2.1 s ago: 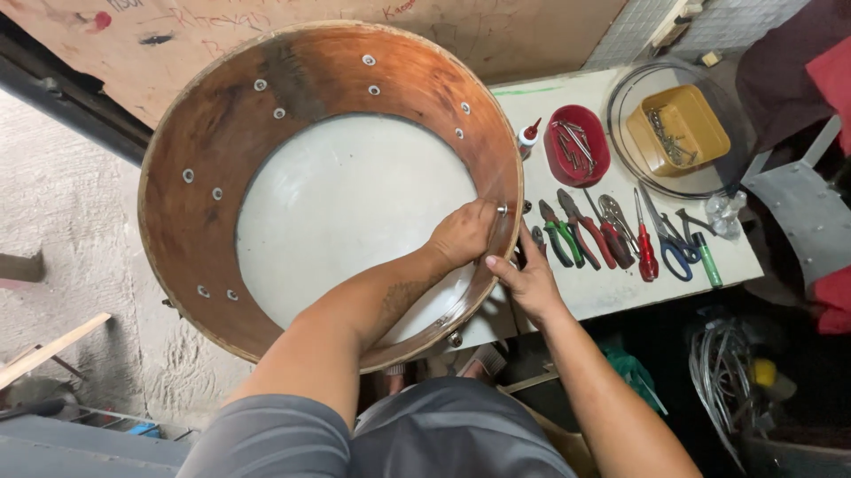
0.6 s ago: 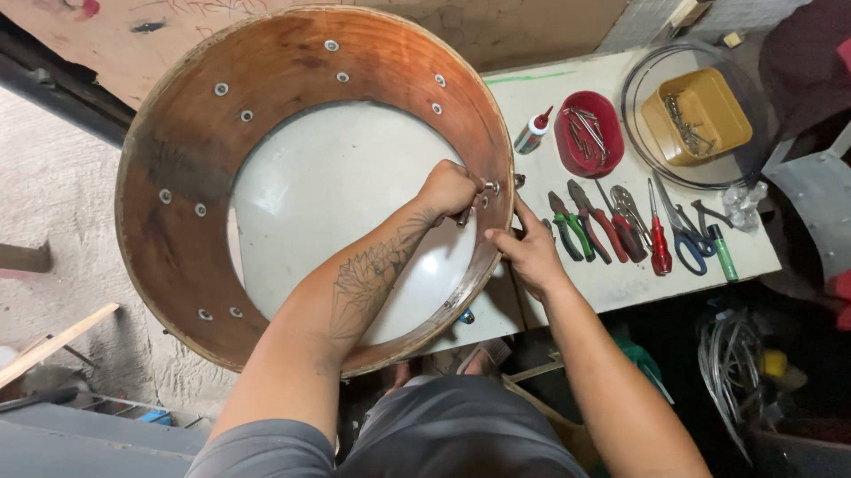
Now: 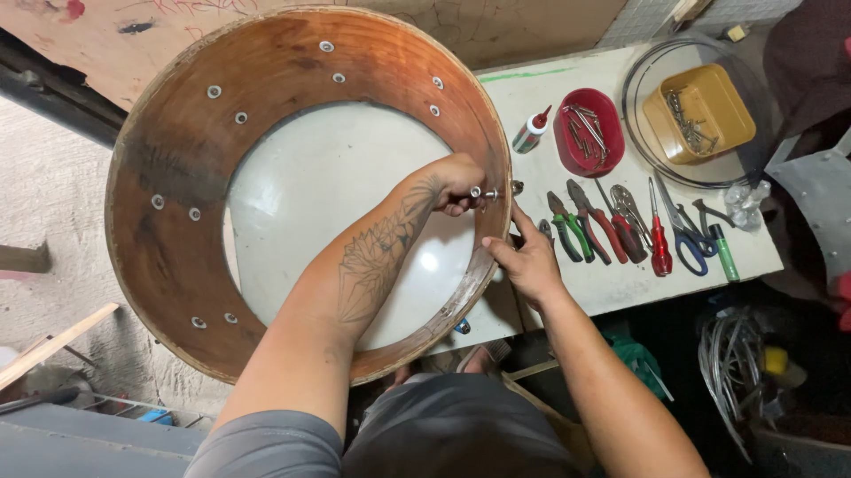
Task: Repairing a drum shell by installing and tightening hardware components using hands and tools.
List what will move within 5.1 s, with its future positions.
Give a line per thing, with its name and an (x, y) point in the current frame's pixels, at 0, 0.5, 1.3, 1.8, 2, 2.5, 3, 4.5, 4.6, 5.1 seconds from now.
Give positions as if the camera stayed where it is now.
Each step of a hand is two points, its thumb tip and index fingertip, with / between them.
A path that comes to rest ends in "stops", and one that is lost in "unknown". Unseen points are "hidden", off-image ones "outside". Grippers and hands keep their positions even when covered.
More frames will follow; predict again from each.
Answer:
right hand: (488, 239)/(509, 200) (489, 240)/(506, 201) (488, 234)/(509, 198) (485, 238)/(507, 199) (486, 237)/(506, 199) (488, 239)/(506, 203) (487, 238)/(511, 219) (485, 263)/(516, 206) stops

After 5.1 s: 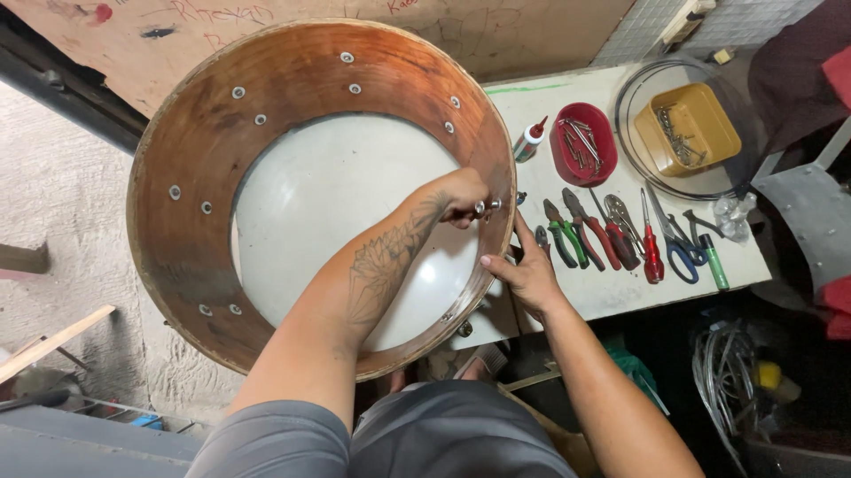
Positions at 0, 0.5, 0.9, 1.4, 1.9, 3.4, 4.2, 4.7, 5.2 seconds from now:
wooden drum shell: (322, 200) (321, 203) (318, 199) (321, 194) (319, 192) (317, 196) (317, 197) (316, 200) (305, 196)
L-shaped metal socket wrench: (484, 206) (491, 205) (430, 190) (463, 206) (478, 212) (483, 190) (486, 211) (441, 218) (425, 201)
left hand: (487, 200)/(486, 210) (491, 214)/(485, 208) (426, 195)/(429, 187) (470, 214)/(466, 216) (479, 204)/(477, 214) (492, 203)/(486, 215) (487, 209)/(487, 205) (443, 195)/(444, 184) (433, 203)/(430, 206)
right hand: (483, 258)/(514, 208) (486, 255)/(515, 207) (460, 285)/(508, 231) (504, 158)/(530, 128) (490, 240)/(506, 208) (490, 241)/(505, 213) (489, 242)/(505, 214) (455, 280)/(511, 237) (481, 196)/(498, 147)

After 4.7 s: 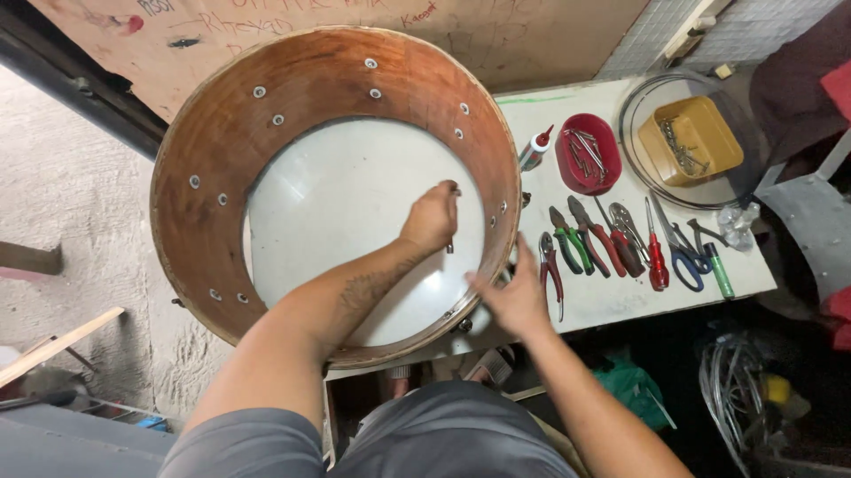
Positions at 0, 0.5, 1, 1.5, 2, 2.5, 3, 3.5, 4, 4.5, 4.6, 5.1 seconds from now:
L-shaped metal socket wrench: (452, 219) (437, 201) (469, 237) (497, 218) (506, 216) (507, 220) (512, 204) (496, 223) (500, 202) (507, 207) (507, 210) (497, 200)
left hand: (454, 197)/(456, 186) (446, 203)/(442, 206) (476, 208)/(475, 221) (496, 208)/(492, 213) (500, 206)/(498, 214) (505, 208)/(500, 216) (506, 215)/(501, 210) (507, 195)/(505, 199) (506, 197)/(508, 211) (507, 202)/(509, 214) (506, 197)/(507, 211) (502, 198)/(503, 204)
right hand: (467, 275)/(521, 236) (492, 197)/(510, 150) (482, 259)/(514, 225) (500, 250)/(520, 204) (509, 261)/(527, 212) (504, 259)/(525, 211) (510, 252)/(531, 206) (505, 250)/(526, 204) (505, 253)/(526, 205) (505, 252)/(527, 207) stops

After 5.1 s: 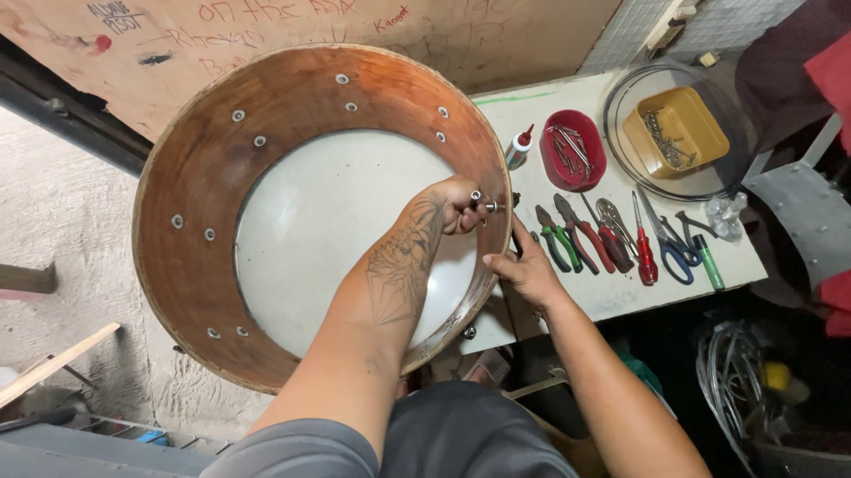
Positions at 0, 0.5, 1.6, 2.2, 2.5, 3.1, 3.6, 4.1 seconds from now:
wooden drum shell: (322, 220) (326, 220) (324, 217) (322, 217) (324, 218) (326, 219) (321, 219) (323, 195)
L-shaped metal socket wrench: (480, 203) (495, 227) (485, 210) (474, 203) (482, 201) (485, 209) (423, 199) (433, 206)
left hand: (485, 201)/(485, 207) (496, 217)/(493, 227) (483, 206)/(483, 226) (480, 204)/(481, 222) (485, 202)/(485, 212) (487, 214)/(478, 222) (424, 200)/(420, 205) (439, 203)/(439, 207)
right hand: (488, 259)/(510, 214) (484, 260)/(506, 211) (485, 258)/(507, 212) (485, 257)/(507, 211) (484, 257)/(505, 210) (484, 258)/(505, 211) (447, 297)/(496, 245) (495, 152)/(510, 128)

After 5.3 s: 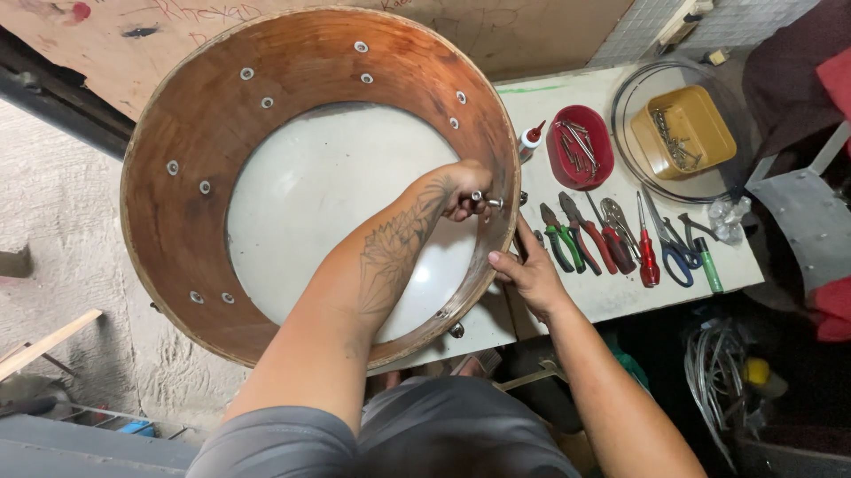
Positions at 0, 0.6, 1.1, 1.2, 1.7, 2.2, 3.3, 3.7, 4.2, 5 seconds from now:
L-shaped metal socket wrench: (484, 199) (495, 212) (485, 230) (494, 208) (463, 207) (475, 204) (469, 229) (481, 214) (481, 233) (486, 202)
left hand: (487, 196)/(488, 213) (492, 209)/(490, 224) (494, 205)/(487, 220) (495, 215)/(485, 215) (462, 212)/(462, 207) (494, 203)/(491, 206) (482, 197)/(483, 207) (487, 203)/(486, 214) (491, 201)/(482, 207) (485, 205)/(486, 197)
right hand: (491, 255)/(514, 211) (491, 257)/(515, 214) (488, 259)/(511, 215) (489, 259)/(513, 216) (493, 257)/(516, 212) (524, 229)/(534, 206) (520, 209)/(527, 191) (500, 254)/(516, 218) (498, 250)/(513, 212) (500, 248)/(512, 211)

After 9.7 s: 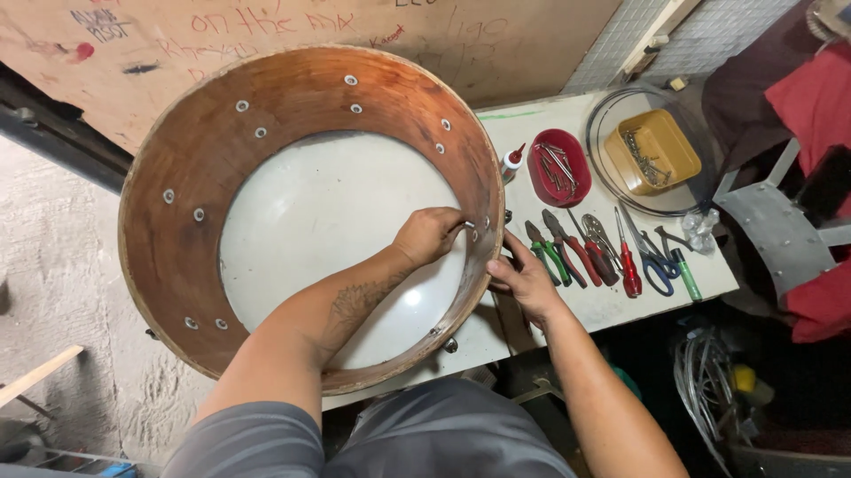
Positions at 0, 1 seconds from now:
L-shaped metal socket wrench: (461, 227) (466, 246)

